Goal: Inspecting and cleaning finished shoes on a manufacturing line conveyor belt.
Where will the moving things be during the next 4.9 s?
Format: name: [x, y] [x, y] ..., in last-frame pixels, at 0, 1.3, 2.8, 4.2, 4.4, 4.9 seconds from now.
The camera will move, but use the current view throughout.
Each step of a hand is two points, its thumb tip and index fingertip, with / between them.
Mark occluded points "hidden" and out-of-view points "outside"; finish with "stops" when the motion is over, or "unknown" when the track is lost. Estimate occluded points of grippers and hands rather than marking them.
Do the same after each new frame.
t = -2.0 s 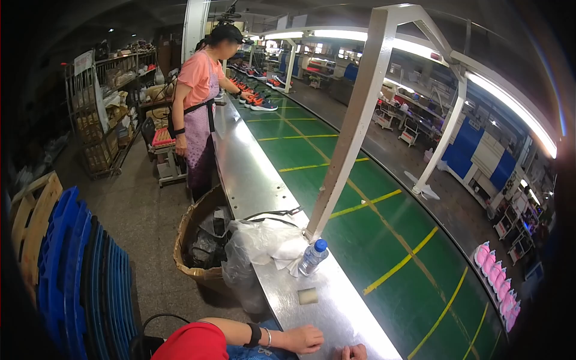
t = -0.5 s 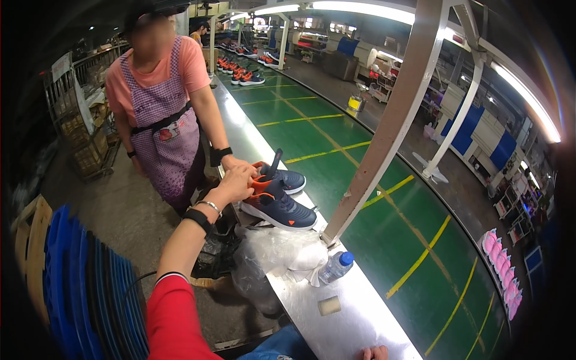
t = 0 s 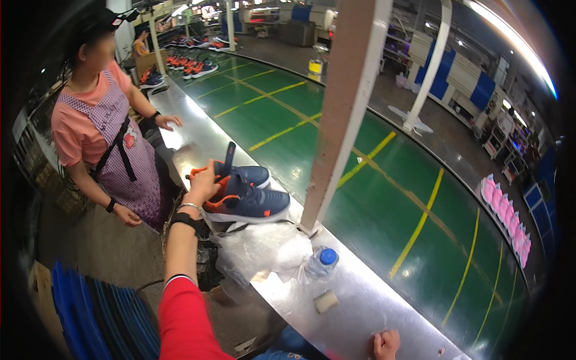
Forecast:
navy and orange sneaker (left foot): [232, 176] [385, 331] stops
navy and orange sneaker (right foot): [248, 204] [408, 335] stops
left hand: [218, 185]/[212, 163] outside/[406, 350] [393, 328]/[401, 324] outside outside unknown
right hand: [378, 336]/[379, 338] [393, 353]/[414, 339] [394, 343]/[395, 340] outside unknown

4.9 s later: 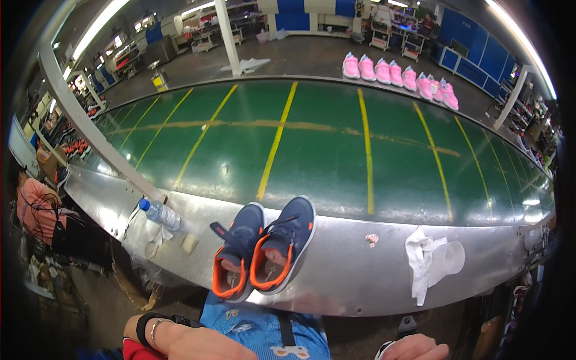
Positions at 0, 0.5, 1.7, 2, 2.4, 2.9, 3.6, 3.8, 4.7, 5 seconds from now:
navy and orange sneaker (right foot): [283, 244] [283, 244] [287, 244] [286, 247] [286, 246] [289, 249] [288, 246] [306, 250] [313, 244] [313, 244]
thin-framed eyeglasses: [399, 321] outside hidden hidden hidden hidden hidden hidden hidden hidden

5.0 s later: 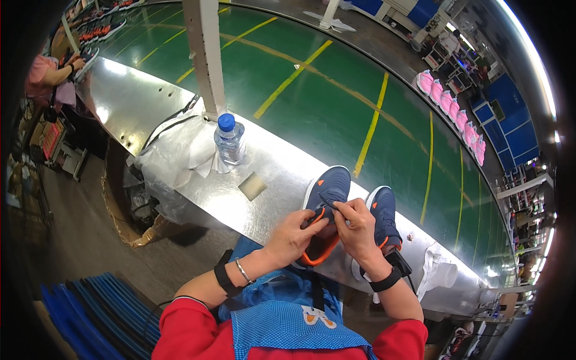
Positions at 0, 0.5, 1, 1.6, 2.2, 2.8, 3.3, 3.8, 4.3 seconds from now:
navy and orange sneaker (left foot): [324, 211] [320, 213] [320, 214] [321, 216] [321, 212] [317, 212] [328, 215] [304, 203] [308, 207]
navy and orange sneaker (right foot): [383, 225] [383, 225] [383, 225] [383, 225] [383, 225] [383, 225] [364, 230] [371, 233] [369, 240]
left hand: [308, 231]/[323, 216] [306, 215]/[312, 196] [304, 213]/[307, 208] [306, 227]/[308, 219] [308, 230]/[313, 210] [306, 224]/[304, 200] [315, 227]/[315, 223] [287, 218]/[296, 219] [286, 230]/[291, 216]
right hand: [337, 212]/[336, 204] [331, 217]/[330, 209] [331, 217]/[329, 205] [331, 219]/[329, 206] [332, 232]/[333, 206] [343, 256]/[366, 229] [363, 257]/[367, 240] [368, 260]/[369, 243] [368, 277]/[370, 251]

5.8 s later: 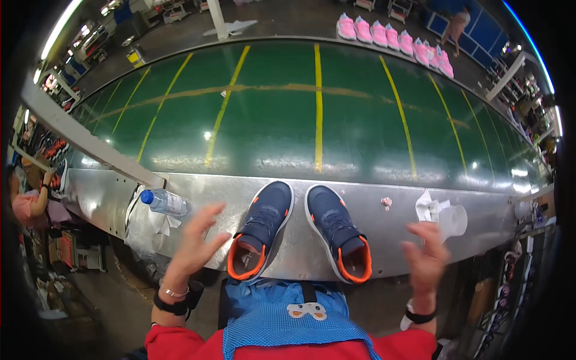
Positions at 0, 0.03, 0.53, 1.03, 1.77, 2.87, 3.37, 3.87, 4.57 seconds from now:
navy and orange sneaker (left foot): [261, 229] [261, 229] [261, 229] [261, 229] [280, 214] [307, 203] [293, 201] [297, 203] [295, 213]
navy and orange sneaker (right foot): [338, 233] [338, 233] [338, 233] [338, 233] [333, 220] [366, 211] [351, 203] [348, 206] [337, 212]
left hand: [226, 243]/[223, 215] [218, 247]/[213, 219] outside [216, 295]/[193, 248] [268, 250]/[266, 223] [291, 236]/[279, 191] [275, 241]/[261, 197] [294, 249]/[263, 207] [297, 258]/[263, 223]
right hand: [396, 251]/[404, 233] [415, 258]/[423, 247] [438, 357]/[432, 359] [410, 276]/[428, 239] [343, 247]/[350, 216] [374, 245]/[388, 206] [359, 245]/[380, 204] [359, 246]/[378, 207] [346, 252]/[357, 216]

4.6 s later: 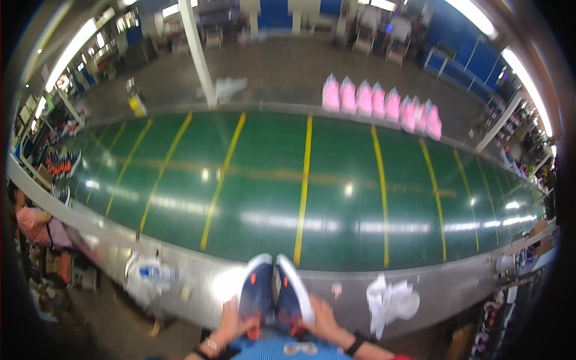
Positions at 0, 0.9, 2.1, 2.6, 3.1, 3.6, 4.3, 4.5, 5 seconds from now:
navy and orange sneaker (left foot): [256, 292] [255, 298] [249, 277] [252, 273] [248, 269] [248, 263] [302, 317] [313, 323] [316, 324]
navy and orange sneaker (right foot): [293, 292] [292, 295] [303, 279] [307, 273] [307, 271] [306, 283] [306, 288] stops
left hand: [258, 324]/[233, 296] [237, 296]/[244, 297] [238, 270]/[244, 264] [239, 260]/[245, 259] [232, 261]/[244, 257] [237, 263]/[235, 251] [309, 299]/[313, 297] [328, 308]/[326, 305] [328, 307]/[326, 304]
right hand: [298, 324]/[311, 297] [302, 311]/[309, 291] [317, 274]/[314, 268] [323, 264]/[319, 260] [326, 263]/[319, 259] [326, 280]/[316, 277] [374, 293]/[357, 285] [381, 298]/[361, 295] [373, 299]/[356, 299]

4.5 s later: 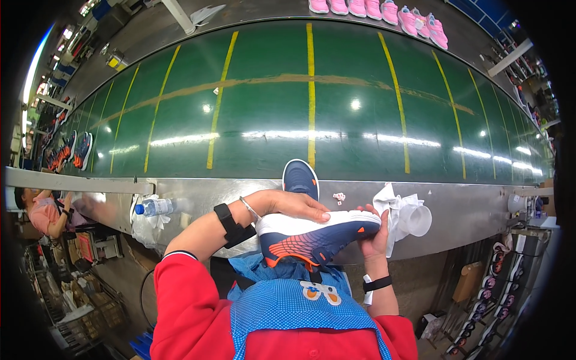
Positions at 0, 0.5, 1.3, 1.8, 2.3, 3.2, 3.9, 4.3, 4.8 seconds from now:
navy and orange sneaker (left foot): [313, 238] [318, 239] [298, 253] [261, 243] [250, 206] stops
small white wiping cloth: hidden hidden hidden hidden hidden [162, 213] [148, 216] [313, 211] [343, 236]
left hand: [328, 219]/[328, 216] [327, 216]/[328, 215] [236, 238]/[250, 225] [219, 248]/[234, 242] [235, 218]/[249, 215] [160, 215]/[160, 214] [139, 218]/[142, 216] [306, 239]/[310, 230] [333, 252]/[338, 238]
right hand: [389, 210]/[367, 205] [381, 212]/[363, 211] [377, 222]/[381, 219] [381, 214]/[384, 210] [176, 176]/[175, 175] [170, 187]/[170, 186] [172, 212]/[154, 197] [325, 204]/[322, 200] [345, 237]/[340, 230]

